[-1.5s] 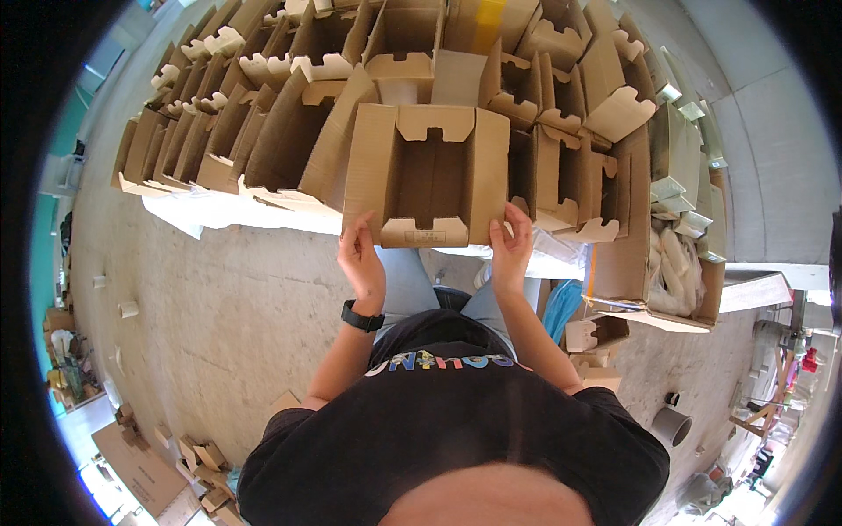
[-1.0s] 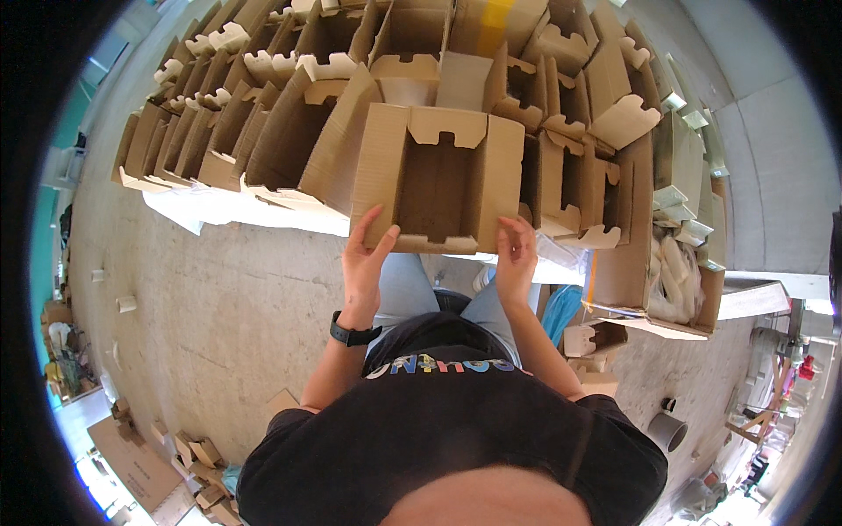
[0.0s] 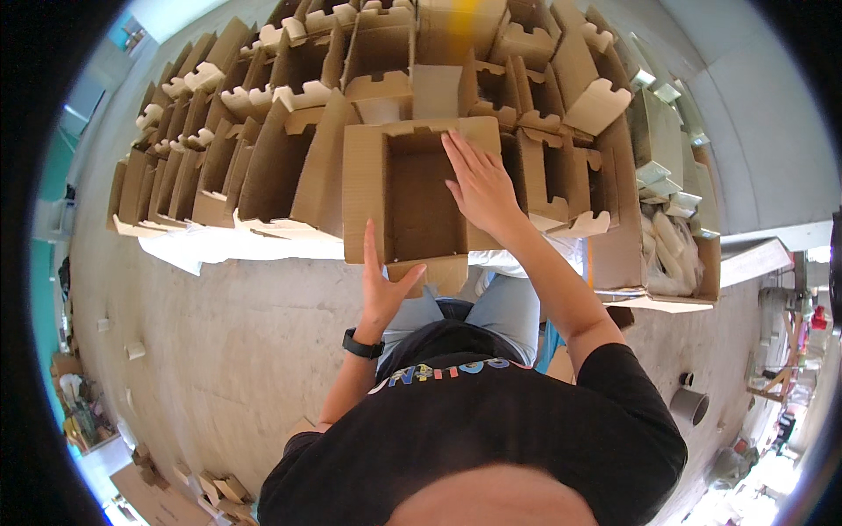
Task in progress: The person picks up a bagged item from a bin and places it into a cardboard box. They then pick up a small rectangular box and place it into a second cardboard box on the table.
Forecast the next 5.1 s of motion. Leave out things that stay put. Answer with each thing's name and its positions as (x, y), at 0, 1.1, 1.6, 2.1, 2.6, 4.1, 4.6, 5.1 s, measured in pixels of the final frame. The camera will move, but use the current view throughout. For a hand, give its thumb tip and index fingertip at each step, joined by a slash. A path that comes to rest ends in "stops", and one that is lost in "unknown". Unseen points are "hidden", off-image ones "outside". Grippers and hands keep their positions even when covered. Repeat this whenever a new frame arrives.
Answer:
brown cardboard box with tabbed flaps: (424, 197) (412, 195) (411, 193) (407, 193) (406, 193) (408, 193) (410, 194) (400, 192)
gold rectangular product box: (647, 134) (647, 134) (647, 134) (647, 134) (647, 134) (647, 134) (641, 99) (676, 95)
gold rectangular product box: hidden (669, 146) (669, 146) (671, 149) (714, 164) (697, 180) stops
left hand: (420, 268)/(371, 221) (412, 264)/(363, 217) (409, 265)/(363, 215) (405, 262)/(359, 215) (403, 263)/(358, 216) (404, 265)/(359, 216) (406, 258)/(369, 208) (399, 254)/(360, 209)
right hand: (450, 183)/(449, 141) (678, 180)/(673, 180) (678, 171)/(670, 174) (685, 178)/(671, 180) (665, 169)/(694, 159) (647, 108)/(665, 108) (616, 107)/(642, 102) (651, 102)/(680, 108)

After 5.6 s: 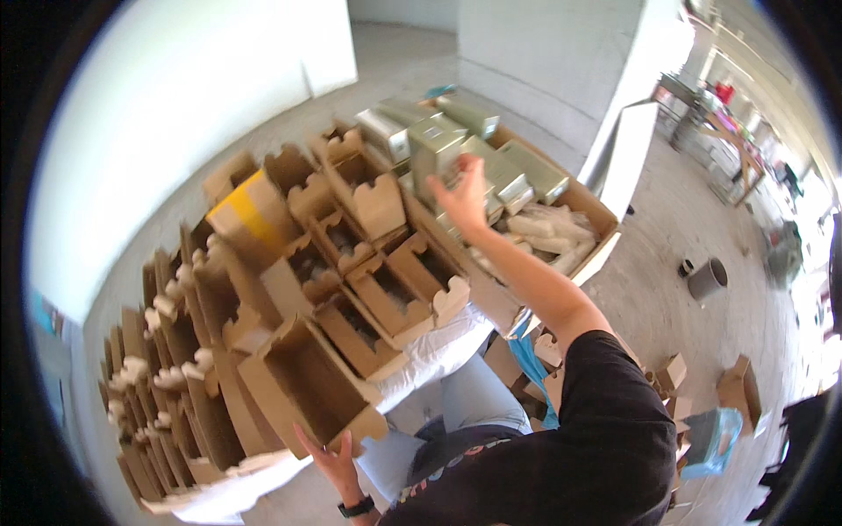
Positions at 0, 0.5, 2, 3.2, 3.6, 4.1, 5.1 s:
gold rectangular product box: (434, 158) (425, 175) (425, 185) stops
gold rectangular product box: (499, 171) (499, 171) (499, 171) (535, 172) (502, 189) (499, 191) (482, 176)
right hand: (432, 178)/(461, 156) (408, 127)/(416, 98) (449, 218)/(448, 188) (525, 127)/(560, 111) (506, 154)/(517, 138) (520, 207)/(539, 209) (516, 203)/(518, 175)

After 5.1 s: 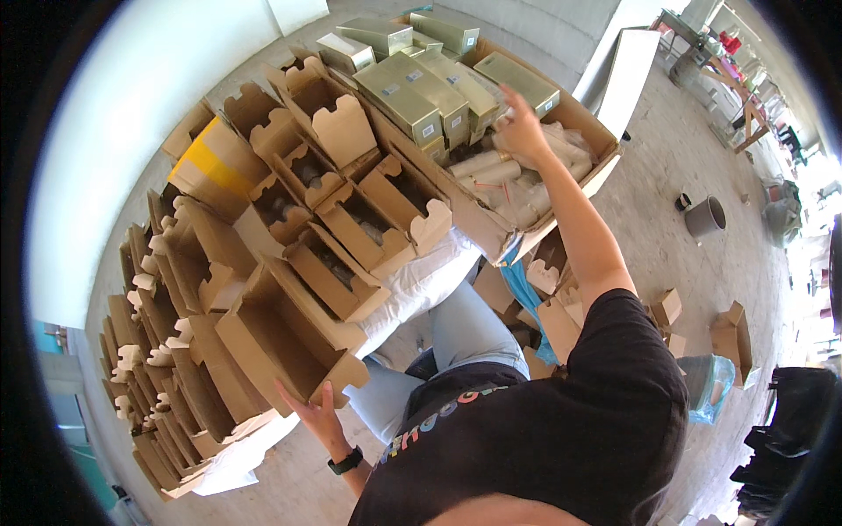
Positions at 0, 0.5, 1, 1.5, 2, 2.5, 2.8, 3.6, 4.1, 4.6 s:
gold rectangular product box: (518, 82) (518, 82) (518, 82) (518, 82) (501, 64) (505, 72) (506, 75) stops
right hand: (504, 119)/(506, 89) (549, 104)/(547, 104) (510, 100)/(515, 113) (494, 109)/(523, 114) (519, 62)/(536, 48) (482, 40)/(479, 30) (535, 79)/(539, 82) (524, 89)/(522, 100) (473, 93)/(486, 75) (401, 130)/(421, 90)

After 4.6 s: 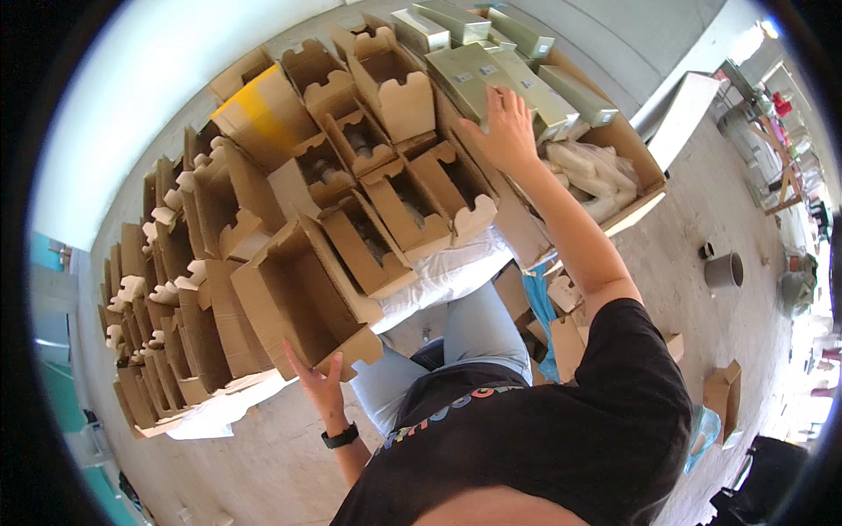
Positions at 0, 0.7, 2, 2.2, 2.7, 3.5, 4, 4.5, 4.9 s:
gold rectangular product box: (462, 87) (462, 87) (479, 88) (508, 55) (557, 51) (343, 269) (277, 315) (302, 281) (315, 301)
right hand: (464, 119)/(492, 85) (470, 123)/(500, 99) (489, 111)/(518, 96) (546, 85)/(539, 86) (562, 79)/(541, 73) (405, 302)/(389, 279) (321, 338)/(292, 308) (322, 321)/(299, 301) (351, 323)/(335, 316)

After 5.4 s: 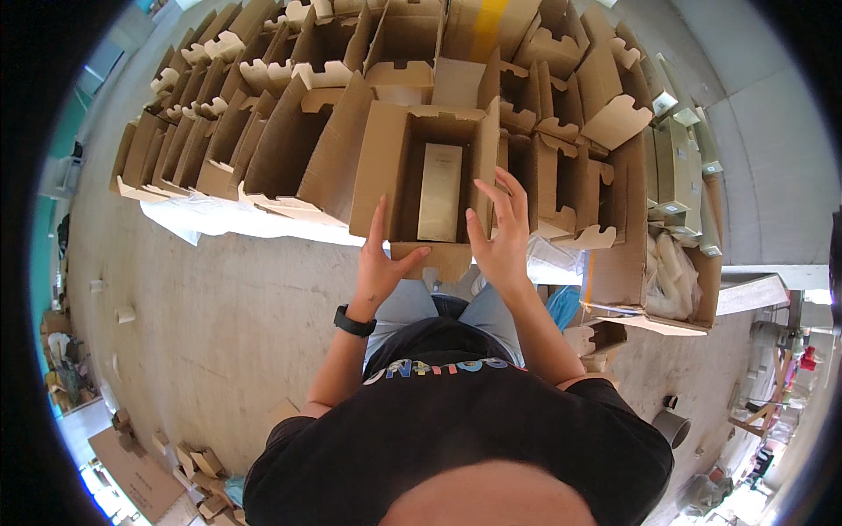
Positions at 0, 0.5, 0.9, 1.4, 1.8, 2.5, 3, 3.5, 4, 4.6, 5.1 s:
brown cardboard box with tabbed flaps: (430, 181) (433, 179) (438, 177) (435, 182) (436, 180) (445, 179) stops
left hand: (426, 251)/(382, 196) (427, 251)/(383, 196) (429, 252)/(383, 197) (425, 248)/(379, 194) (424, 249)/(381, 196) (377, 199)/(391, 180) (406, 198)/(405, 176) (406, 202)/(404, 180) (405, 202)/(403, 179) (402, 203)/(399, 181) (390, 197)/(396, 182)
right hand: (475, 212)/(481, 183) (494, 207)/(494, 176) (478, 173)/(492, 142) (475, 160)/(489, 117) (473, 163)/(478, 139) (472, 162)/(477, 143) (470, 164)/(476, 142) (499, 247)/(500, 229) (445, 294)/(437, 273) (441, 278)/(433, 254) (443, 270)/(437, 241)

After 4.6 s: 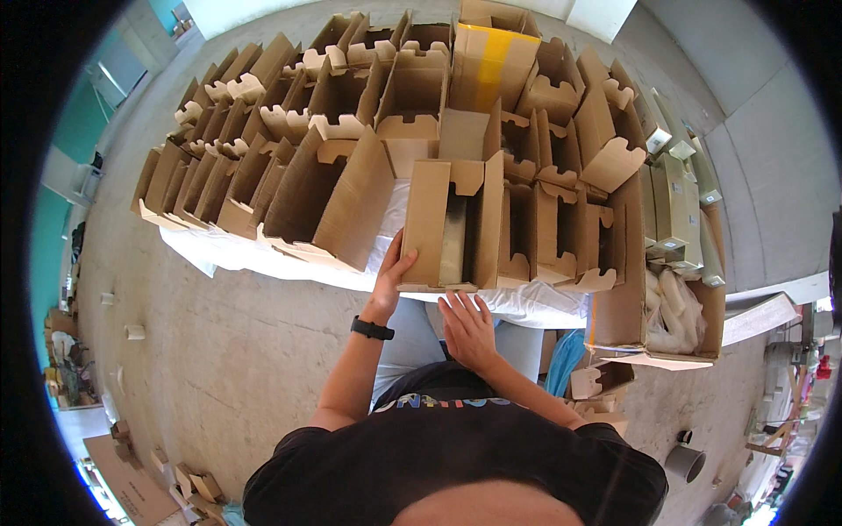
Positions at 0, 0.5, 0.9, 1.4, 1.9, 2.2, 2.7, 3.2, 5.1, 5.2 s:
brown cardboard box with tabbed flaps: (451, 225) (452, 224) (453, 224) (449, 225) (450, 226) (443, 224) (445, 222) (450, 218) (452, 198) (451, 196)
left hand: (411, 251)/(409, 230) (400, 245)/(407, 231) (406, 265)/(403, 238) (417, 276)/(402, 250) (418, 276)/(403, 250) (416, 274)/(402, 250) (418, 278)/(403, 250) (412, 274)/(405, 242) (401, 149)/(403, 151) (400, 148)/(402, 152)
right hand: (448, 323)/(440, 300) (449, 315)/(443, 287) (451, 316)/(445, 286) (451, 317)/(443, 290) (477, 305)/(503, 276) (441, 305)/(455, 265) (413, 266)/(442, 233) (416, 246)/(447, 202) (439, 224)/(470, 182) (438, 223)/(469, 181)

